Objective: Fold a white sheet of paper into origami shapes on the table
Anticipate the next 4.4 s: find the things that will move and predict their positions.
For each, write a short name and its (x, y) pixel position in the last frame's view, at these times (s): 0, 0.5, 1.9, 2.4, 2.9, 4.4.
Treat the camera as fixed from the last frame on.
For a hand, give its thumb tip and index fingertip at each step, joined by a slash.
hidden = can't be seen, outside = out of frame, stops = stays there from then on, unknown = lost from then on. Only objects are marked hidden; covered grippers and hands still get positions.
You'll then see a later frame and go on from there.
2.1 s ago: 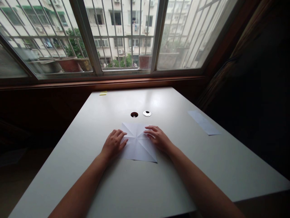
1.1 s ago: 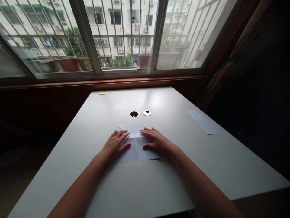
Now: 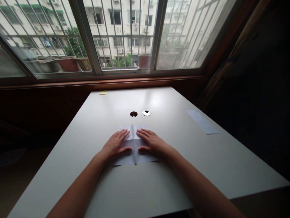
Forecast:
left hand: (130, 149)/(130, 132) (131, 148)/(131, 132) (127, 148)/(129, 132) (130, 148)/(132, 133) (131, 146)/(134, 133) (125, 133)/(127, 135)
right hand: (140, 151)/(136, 133) (137, 150)/(134, 133) (149, 150)/(145, 131) (141, 153)/(137, 132) (137, 148)/(134, 132) (141, 138)/(137, 134)

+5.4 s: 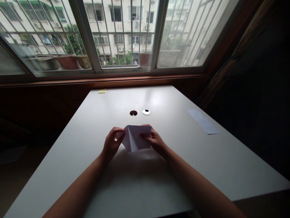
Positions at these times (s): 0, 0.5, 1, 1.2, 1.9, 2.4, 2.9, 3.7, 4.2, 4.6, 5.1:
white square origami paper: (135, 137) (134, 130) (131, 127) (131, 131) (131, 137) (132, 136) (131, 135) (131, 134) (131, 135) stops
left hand: (124, 135)/(124, 131) (119, 134)/(121, 131) (120, 135)/(122, 132) (121, 136)/(124, 134) (126, 139)/(127, 137) (127, 139)/(131, 139) (127, 141)/(131, 139) (128, 141)/(132, 140) (129, 142)/(131, 141) (129, 142)/(132, 141) (128, 142)/(129, 139)
right hand: (142, 135)/(140, 133) (144, 135)/(144, 131) (148, 134)/(145, 132) (143, 136)/(141, 133) (138, 139)/(133, 136) (138, 140)/(133, 138) (138, 142)/(132, 139) (136, 142)/(132, 140) (136, 143)/(132, 141) (135, 142)/(133, 142) (136, 141)/(134, 140)

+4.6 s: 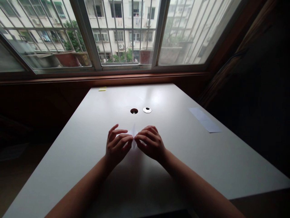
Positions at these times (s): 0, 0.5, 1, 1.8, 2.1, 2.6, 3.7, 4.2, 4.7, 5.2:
left hand: (131, 140)/(134, 139) (130, 140)/(131, 137) (129, 139)/(132, 136) (123, 132)/(124, 131) (125, 132)/(126, 128) (126, 132)/(127, 132) (127, 133)/(120, 127) (124, 130)/(126, 133) (129, 136)/(129, 131) (127, 134)/(125, 132)
right hand: (137, 140)/(135, 140) (139, 139)/(136, 138) (138, 139)/(136, 135) (137, 141)/(144, 119) (136, 141)/(144, 119) (139, 134)/(145, 121) (139, 136)/(140, 133) (142, 132)/(141, 132) (142, 132)/(142, 130) (141, 132)/(143, 123)

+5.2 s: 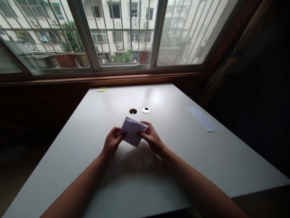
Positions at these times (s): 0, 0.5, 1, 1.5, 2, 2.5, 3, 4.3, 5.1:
white square origami paper: (133, 131) (134, 131) (133, 133) (134, 136) (136, 144) (135, 143) (129, 132) (138, 142) (139, 147)
left hand: (126, 134)/(124, 132) (130, 137)/(129, 136) (130, 137)/(127, 129) (130, 137)/(127, 130) (133, 142)/(135, 138) (132, 139)/(133, 137) (125, 131)/(126, 128) (130, 139)/(129, 127) (131, 139)/(133, 133)
right hand: (140, 132)/(142, 122) (142, 132)/(148, 126) (141, 132)/(140, 129) (141, 131)/(140, 126) (138, 136)/(136, 130) (138, 134)/(137, 126) (138, 134)/(140, 127) (141, 132)/(141, 131) (140, 133)/(139, 130)

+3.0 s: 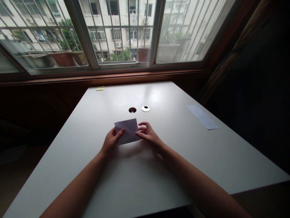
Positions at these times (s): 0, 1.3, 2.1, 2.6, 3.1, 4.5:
white square origami paper: (127, 131) (136, 142) (138, 147) (139, 146) (135, 137) (131, 137)
left hand: (123, 130)/(124, 128) (129, 138)/(127, 126) (130, 139)/(131, 133) (129, 138)/(132, 132) (125, 132)/(126, 128) (130, 137)/(126, 131)

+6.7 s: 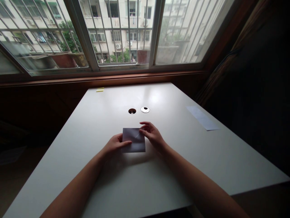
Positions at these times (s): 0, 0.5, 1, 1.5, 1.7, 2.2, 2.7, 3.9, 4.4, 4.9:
white square origami paper: (134, 140) (133, 141) (136, 143) (139, 140) (138, 139) (137, 137) (132, 133) (134, 142) (132, 143) (135, 146)
left hand: (131, 143)/(132, 138) (129, 136)/(130, 137) (128, 135)/(128, 133) (127, 134)/(127, 132) (128, 136)/(127, 130) (127, 135)/(128, 135) (123, 132)/(123, 129) (124, 133)/(124, 138) (124, 133)/(124, 134) (128, 137)/(127, 138)
right hand: (141, 130)/(141, 124) (138, 135)/(138, 125) (139, 132)/(139, 125) (141, 128)/(142, 124) (142, 128)/(143, 123) (141, 129)/(142, 124) (141, 130)/(141, 130) (138, 135)/(137, 135) (137, 137)/(138, 138) (137, 137)/(137, 137)

